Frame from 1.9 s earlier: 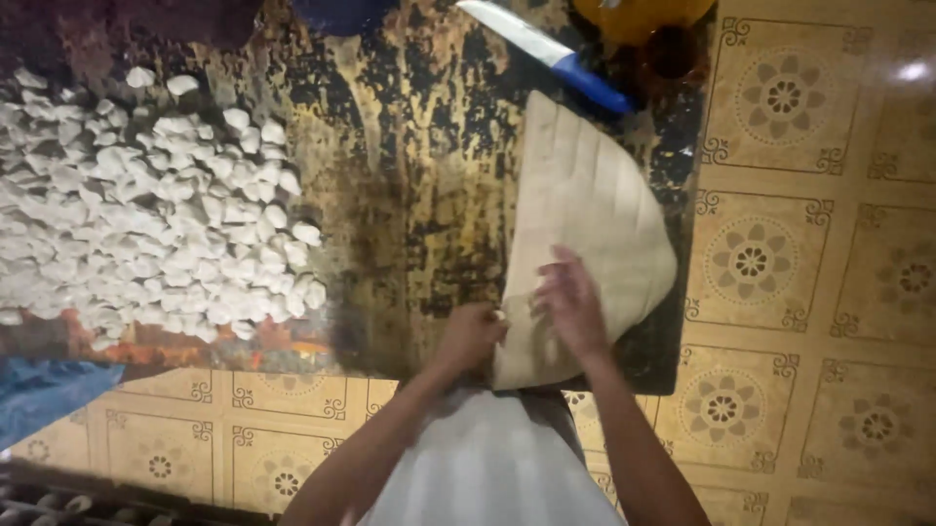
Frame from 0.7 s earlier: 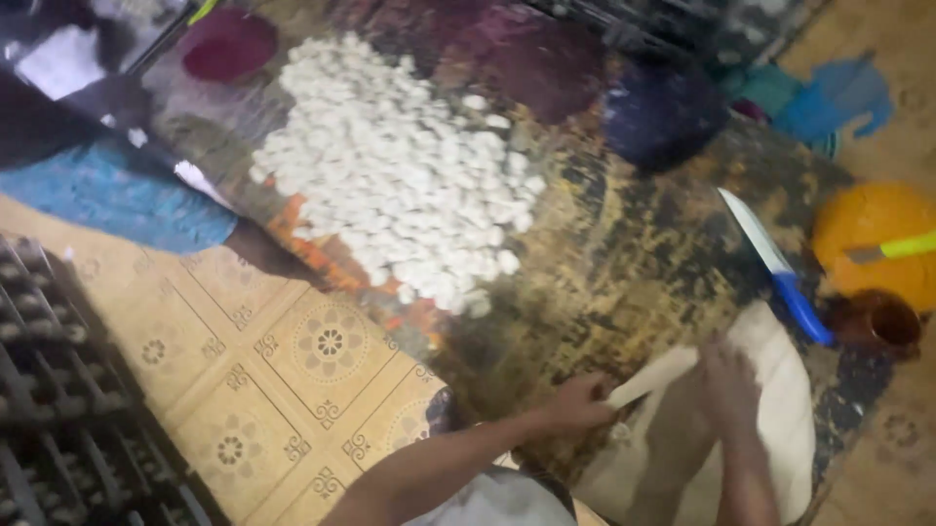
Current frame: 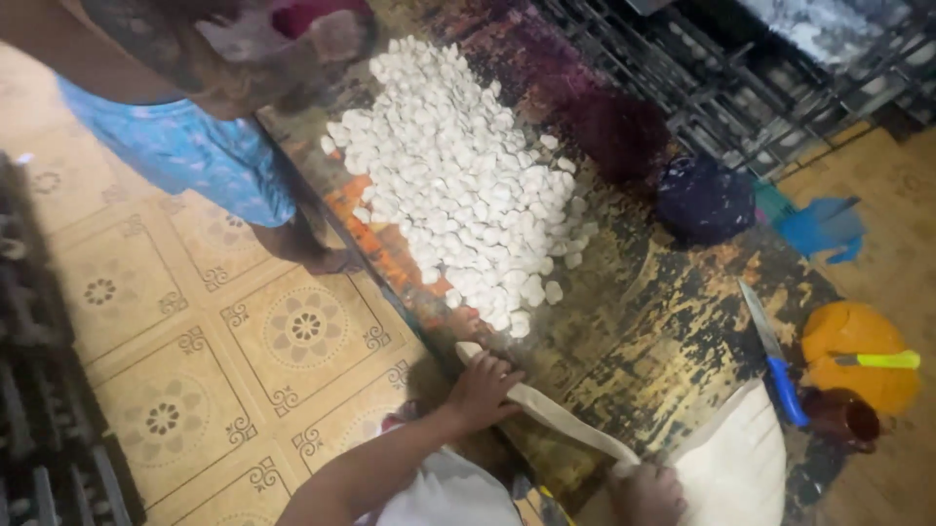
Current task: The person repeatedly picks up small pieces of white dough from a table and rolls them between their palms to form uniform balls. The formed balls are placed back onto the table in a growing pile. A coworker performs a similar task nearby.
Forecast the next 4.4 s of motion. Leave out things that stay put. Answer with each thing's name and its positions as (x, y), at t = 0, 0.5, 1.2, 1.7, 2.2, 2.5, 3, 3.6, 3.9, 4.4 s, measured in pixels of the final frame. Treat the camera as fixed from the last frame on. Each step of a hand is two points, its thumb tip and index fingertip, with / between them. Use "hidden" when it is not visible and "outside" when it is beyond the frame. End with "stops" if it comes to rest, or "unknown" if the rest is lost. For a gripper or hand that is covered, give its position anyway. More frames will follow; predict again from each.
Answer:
long dough strip: (582, 431) (616, 455) (643, 413) (645, 425) (676, 428) (680, 431) (666, 424) (668, 431) stops
left hand: (521, 409)/(521, 376) (563, 423)/(551, 411) (544, 351)/(536, 315) (509, 404)/(514, 409) (533, 393)/(527, 423) (548, 374)/(537, 397) (528, 400)/(523, 413) (568, 362)/(555, 336) (544, 404)/(533, 426) (562, 361)/(555, 364)
right hand: (621, 463)/(646, 475) (670, 482)/(683, 445) (549, 367)/(569, 342) (514, 418)/(517, 392) (532, 415)/(524, 425) (542, 434)/(538, 423) (517, 433)/(531, 390) (548, 406)/(551, 390) (532, 434)/(540, 396) (550, 423)/(554, 419)

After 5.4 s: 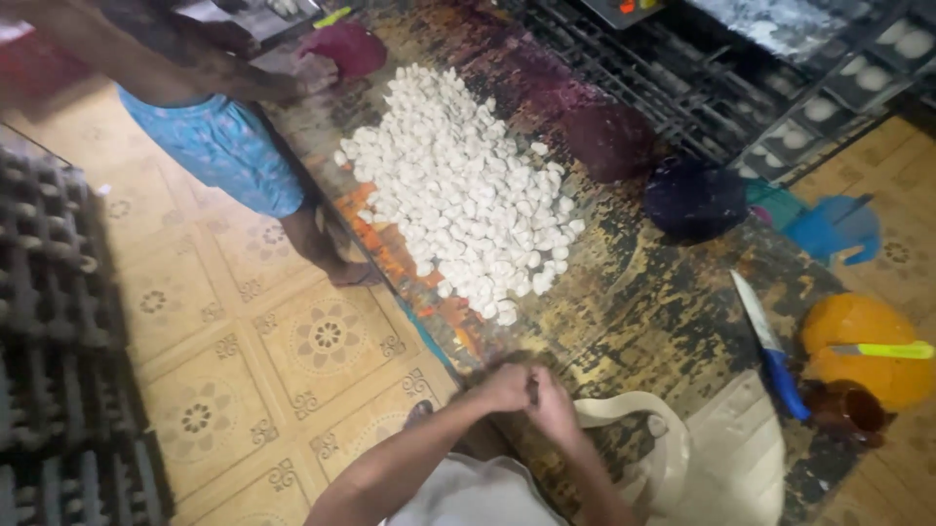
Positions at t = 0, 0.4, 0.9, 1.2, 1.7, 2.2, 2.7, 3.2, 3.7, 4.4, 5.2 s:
long dough strip: (643, 402) (645, 400) (646, 404) (647, 402) (639, 409) (647, 417) (645, 419) (647, 420) (645, 434) stops
left hand: (532, 389)/(535, 391) (533, 344)/(527, 370) (539, 371)/(531, 395) (521, 332)/(529, 354) (537, 361)/(525, 385) (539, 385)/(539, 370) (541, 323)/(533, 335) (543, 373)/(538, 397) (547, 381)/(549, 379) (562, 369)/(555, 344) (550, 374)/(558, 361)
right hand: (528, 393)/(535, 366) (532, 398)/(533, 400) (531, 389)/(532, 383) (526, 394)/(532, 396) (524, 375)/(526, 386) (536, 386)/(542, 361) (535, 384)/(538, 393) (536, 381)/(537, 384) (543, 386)/(543, 360) (544, 385)/(552, 356) (548, 388)/(553, 370)

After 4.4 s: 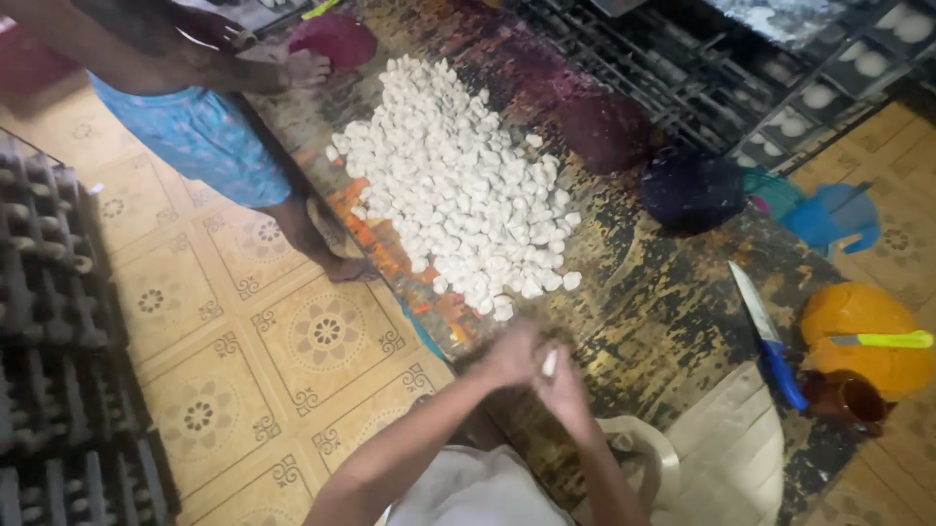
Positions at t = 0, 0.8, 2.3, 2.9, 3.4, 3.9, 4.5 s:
long dough strip: (638, 428) (638, 433) (627, 448) (625, 452) (617, 448) (597, 432) (575, 405)
left hand: (553, 365)/(546, 341) (541, 371)/(548, 357) (547, 382)/(546, 373) (548, 323)/(535, 301) (537, 379)/(537, 392) (529, 379)/(527, 388) (545, 333)/(539, 294)
right hand: (536, 382)/(543, 352) (539, 384)/(544, 367) (539, 392)/(543, 378) (541, 371)/(547, 362) (539, 399)/(542, 409) (526, 398)/(524, 376) (534, 360)/(546, 358)

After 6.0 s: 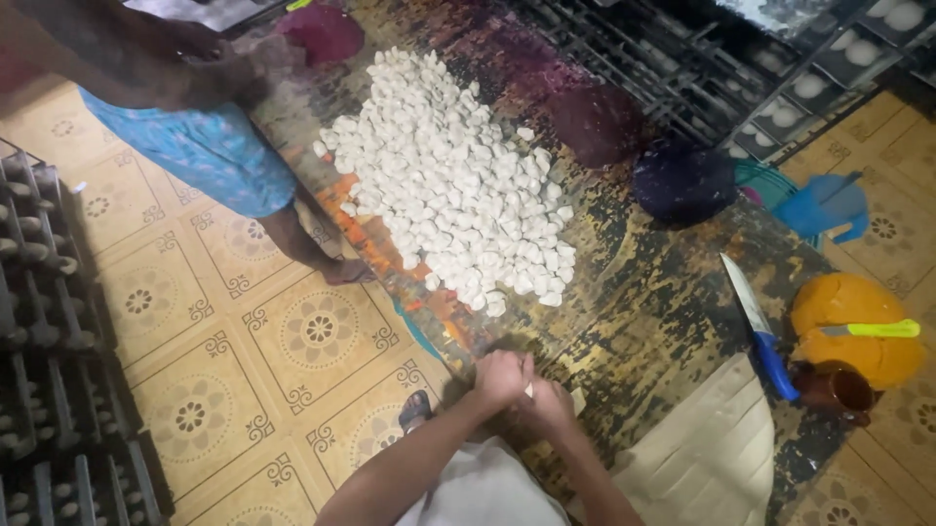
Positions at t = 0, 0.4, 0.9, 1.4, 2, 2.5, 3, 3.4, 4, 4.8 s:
long dough strip: (565, 397) (546, 383) (569, 399) (553, 398) (520, 382) (522, 382) (523, 378) (523, 380) (528, 381) (534, 389)
left hand: (527, 350)/(521, 384) (552, 308)/(545, 336) (522, 381)/(529, 376) (534, 355)/(517, 386) (518, 372)/(517, 360) (519, 339)/(517, 370) (524, 368)/(518, 375) (512, 333)/(514, 354) (532, 363)/(523, 388) (536, 363)/(526, 381)
right hand: (517, 389)/(524, 383) (523, 388)/(517, 383) (520, 391)/(524, 360) (525, 382)/(525, 393) (521, 373)/(515, 367) (516, 379)/(510, 396) (519, 391)/(525, 364) (512, 388)/(506, 396) (519, 398)/(523, 381) (520, 390)/(522, 372)

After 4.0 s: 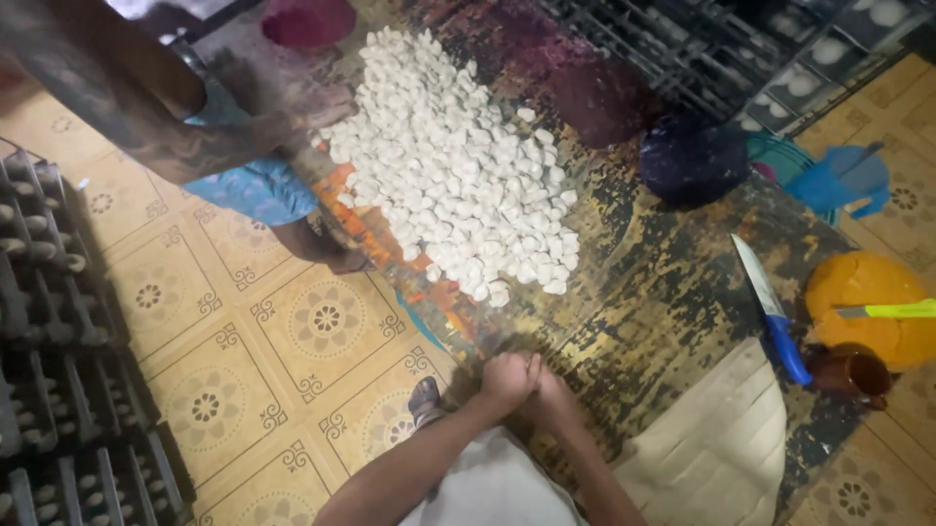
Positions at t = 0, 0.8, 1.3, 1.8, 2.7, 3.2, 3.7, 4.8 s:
long dough strip: (532, 374) (539, 383) (556, 340) (519, 395) (525, 387) (536, 380) (531, 391) (497, 387)
left hand: (537, 357)/(528, 381) (541, 356)/(531, 374) (555, 295)/(548, 308) (529, 305)/(523, 331) (514, 334)/(521, 354) (542, 367)/(531, 385) (527, 359)/(524, 383) (501, 387)/(507, 393)
right hand: (523, 393)/(527, 375) (524, 384)/(526, 366) (550, 363)/(550, 356) (516, 388)/(520, 391) (519, 393)/(514, 393) (527, 390)/(537, 368) (525, 391)/(526, 404) (512, 414)/(514, 408)

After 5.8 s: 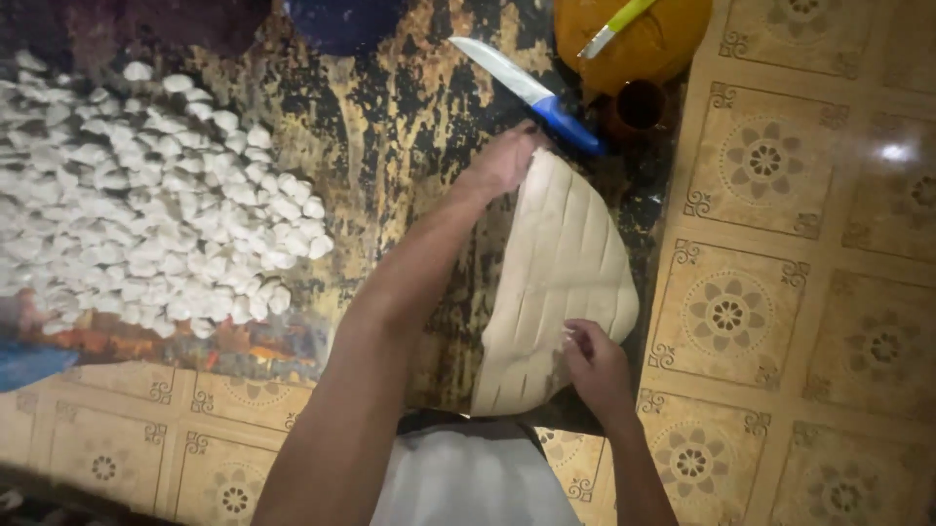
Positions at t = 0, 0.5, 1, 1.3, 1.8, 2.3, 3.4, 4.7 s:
long dough strip: (519, 263) (458, 316) (393, 375) (418, 368) (433, 387) (427, 382) (431, 402) (429, 391)
left hand: (535, 161)/(540, 157) (407, 375)/(410, 367) (291, 395)/(307, 403) (327, 406)/(345, 423) (313, 460)/(309, 417) (322, 399)/(351, 431) (263, 398)/(248, 381) (335, 401)/(355, 430)
right hand: (567, 340)/(567, 325) (464, 363)/(467, 349) (318, 429)/(304, 395) (346, 431)/(350, 395) (367, 395)/(354, 365) (341, 421)/(367, 416) (339, 431)/(341, 417) (347, 411)/(372, 407)

